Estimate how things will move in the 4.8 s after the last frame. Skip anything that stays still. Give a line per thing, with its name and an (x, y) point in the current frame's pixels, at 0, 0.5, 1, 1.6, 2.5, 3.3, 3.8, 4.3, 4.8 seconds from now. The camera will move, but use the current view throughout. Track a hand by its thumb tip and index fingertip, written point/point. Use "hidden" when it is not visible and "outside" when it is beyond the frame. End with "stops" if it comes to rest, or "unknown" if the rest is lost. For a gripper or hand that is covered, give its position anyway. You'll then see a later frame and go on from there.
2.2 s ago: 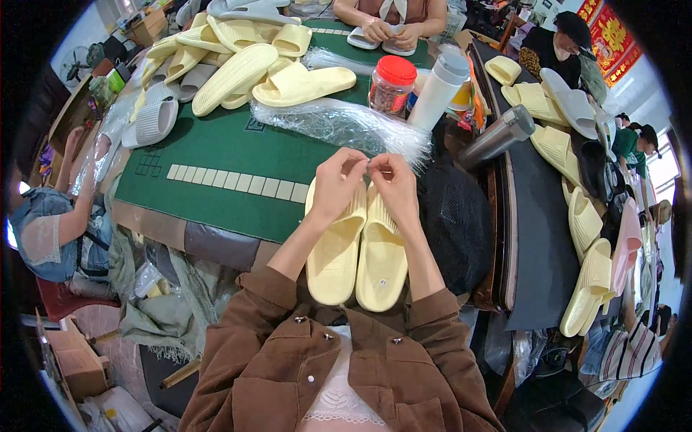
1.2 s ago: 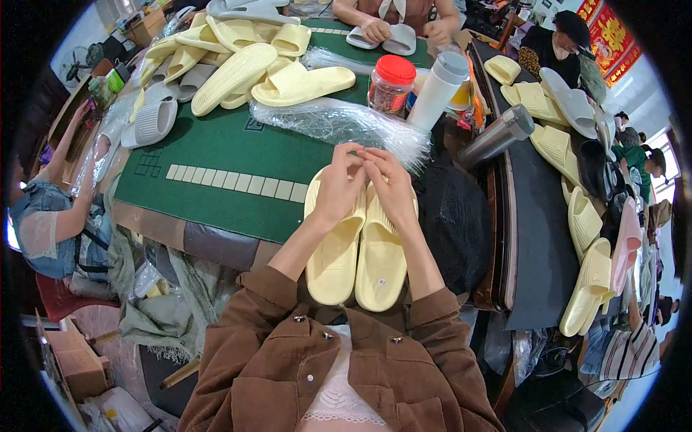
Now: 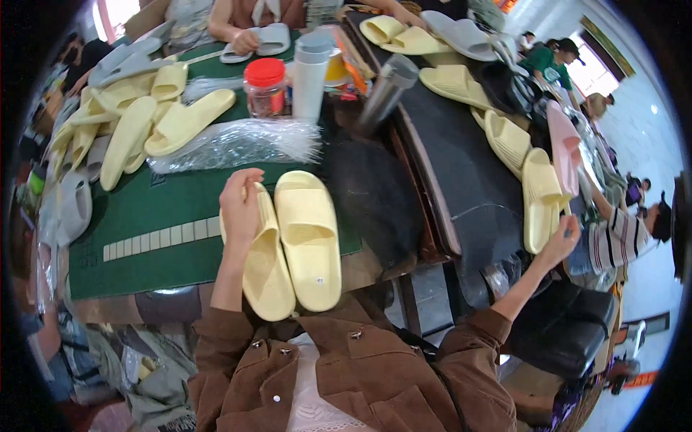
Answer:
pair of pale yellow slippers: (290, 243) (290, 243) (290, 243) (290, 243) (145, 245) (131, 258) stops
pair of pale yellow slippers: (543, 200) (540, 195) (485, 207) (486, 214) (385, 216) (276, 209) (250, 242) (250, 243) (267, 242)
left hand: (250, 183)/(258, 174) (252, 181)/(260, 175) (252, 180)/(260, 176) (261, 219)/(268, 208) (139, 253)/(128, 242) (213, 237)/(197, 213) (225, 233)/(203, 208) (230, 234)/(203, 207) (242, 240)/(219, 211)
right hand: (564, 216)/(570, 215) (547, 195)/(554, 193) (503, 203)/(502, 189) (504, 215)/(512, 211) (414, 208)/(413, 195) (305, 179)/(306, 168) (305, 219)/(292, 219) (425, 86)/(389, 57) (317, 151)/(311, 145)

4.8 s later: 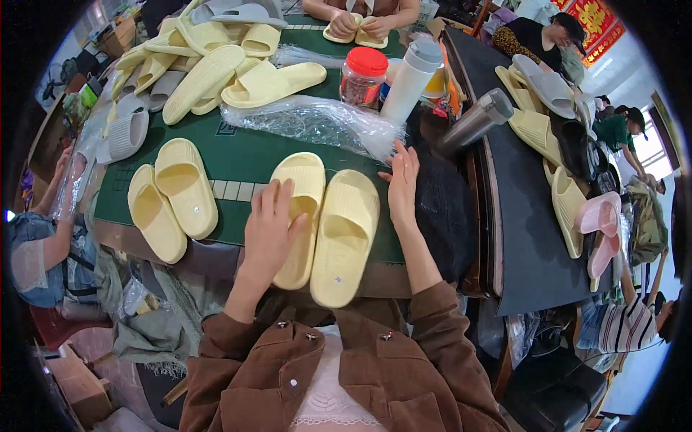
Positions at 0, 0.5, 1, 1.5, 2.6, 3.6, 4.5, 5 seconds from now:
pair of pale yellow slippers: (327, 227) (354, 238) stops
thin clear plastic tie: hidden (381, 159) (357, 182) (370, 236) (356, 305) (349, 254) (355, 173) (354, 171)
left hand: (301, 217)/(288, 181) (320, 228)/(315, 197) (335, 214)/(338, 182) (348, 243)/(354, 235) (326, 308)/(333, 301) (336, 258)/(333, 229) (353, 239)/(338, 219) (355, 238)/(340, 226)
right hand: (400, 154)/(392, 145) (405, 144)/(389, 141) (398, 174)/(371, 176) (471, 210)/(447, 202) (379, 277)/(370, 275) (370, 252)/(374, 237) (362, 250)/(364, 227) (363, 176)/(366, 167)

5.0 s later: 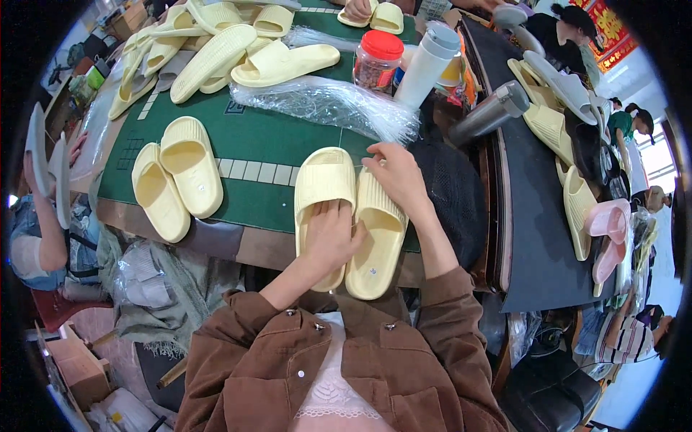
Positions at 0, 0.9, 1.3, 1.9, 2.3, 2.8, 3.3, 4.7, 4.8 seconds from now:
thin clear plastic tie: (362, 154) (344, 155) (349, 155) (359, 144) stops
left hand: (360, 222)/(346, 210) (361, 224)/(344, 209) (345, 242)/(335, 219) (354, 148)/(355, 141) (348, 150)/(350, 148) (345, 151)/(348, 150) (353, 153)/(353, 150) stops
right hand: (370, 159)/(374, 151) (351, 147)/(345, 142) (358, 150)/(355, 147) (366, 145)/(363, 140) (373, 143)/(369, 136) (375, 140)/(368, 134) (369, 144)/(363, 138) (362, 147)/(354, 128) (361, 147)/(352, 129)

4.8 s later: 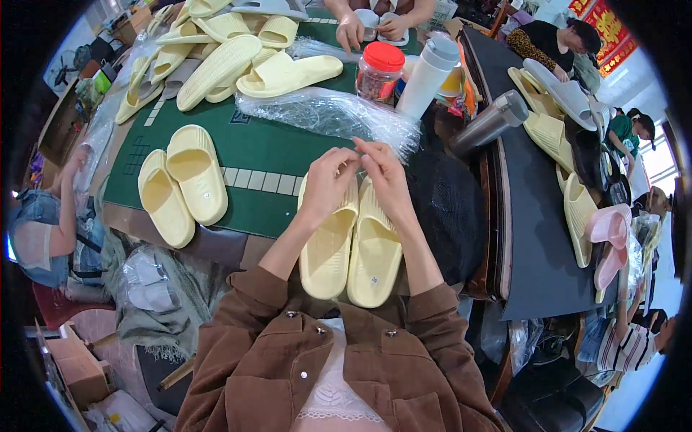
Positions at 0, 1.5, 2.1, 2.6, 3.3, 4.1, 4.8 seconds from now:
thin clear plastic tie: (360, 158) (362, 161) (364, 156) (366, 158) (376, 161) stops
left hand: (356, 163)/(357, 159) (349, 166)/(354, 162) (339, 159)/(344, 154) (339, 160)/(344, 158) (342, 162)/(345, 161) (341, 161)/(345, 160) (337, 160)/(342, 155)
right hand: (364, 158)/(356, 140) (387, 147)/(374, 141) (400, 142)/(384, 138) (399, 148)/(382, 145) (526, 221)/(529, 201) (534, 253)/(533, 245) (563, 269)/(564, 255)

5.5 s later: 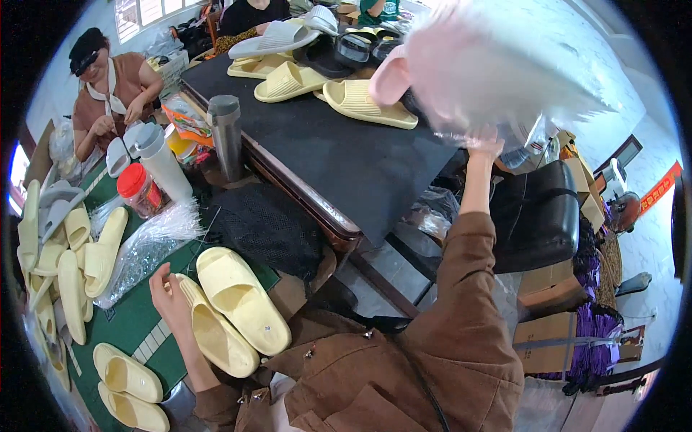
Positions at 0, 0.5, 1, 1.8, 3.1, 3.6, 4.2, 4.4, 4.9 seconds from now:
stack of clear plastic bags: (497, 76) (492, 151) (492, 163) (99, 322) (88, 389) hidden hidden hidden hidden
left hand: (169, 277)/(167, 266) (294, 193)/(291, 139) (485, 245)/(493, 178) (112, 328)/(92, 307) (88, 420)/(80, 413) unknown
right hand: (506, 138)/(494, 126) (506, 128)/(492, 115) (461, 102)/(443, 91) (85, 271)/(82, 287) (64, 339)/(68, 359) unknown

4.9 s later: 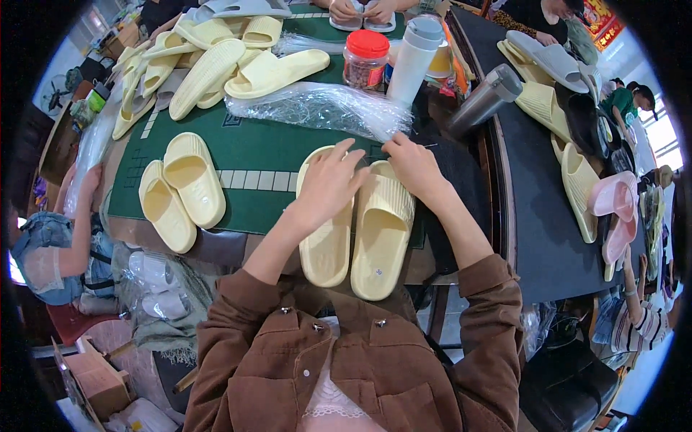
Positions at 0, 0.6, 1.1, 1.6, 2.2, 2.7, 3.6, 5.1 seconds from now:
thin clear plastic tie: (378, 149) (377, 152) (369, 155) (366, 157) (367, 156) (367, 153) (368, 153) (361, 141)
left hand: (363, 172)/(359, 151) (373, 155)/(375, 150) (366, 144)/(370, 146) (366, 144)/(369, 147) (368, 143)/(371, 146) (367, 137)/(370, 140) (358, 146)/(367, 146) (354, 128)/(354, 127)
right hand: (393, 155)/(391, 155) (384, 157)/(384, 152) (342, 245)/(327, 235) (329, 261)/(321, 252) (330, 256)/(323, 247) (358, 266)/(357, 261) (381, 242)/(379, 225) (386, 174)/(384, 164)

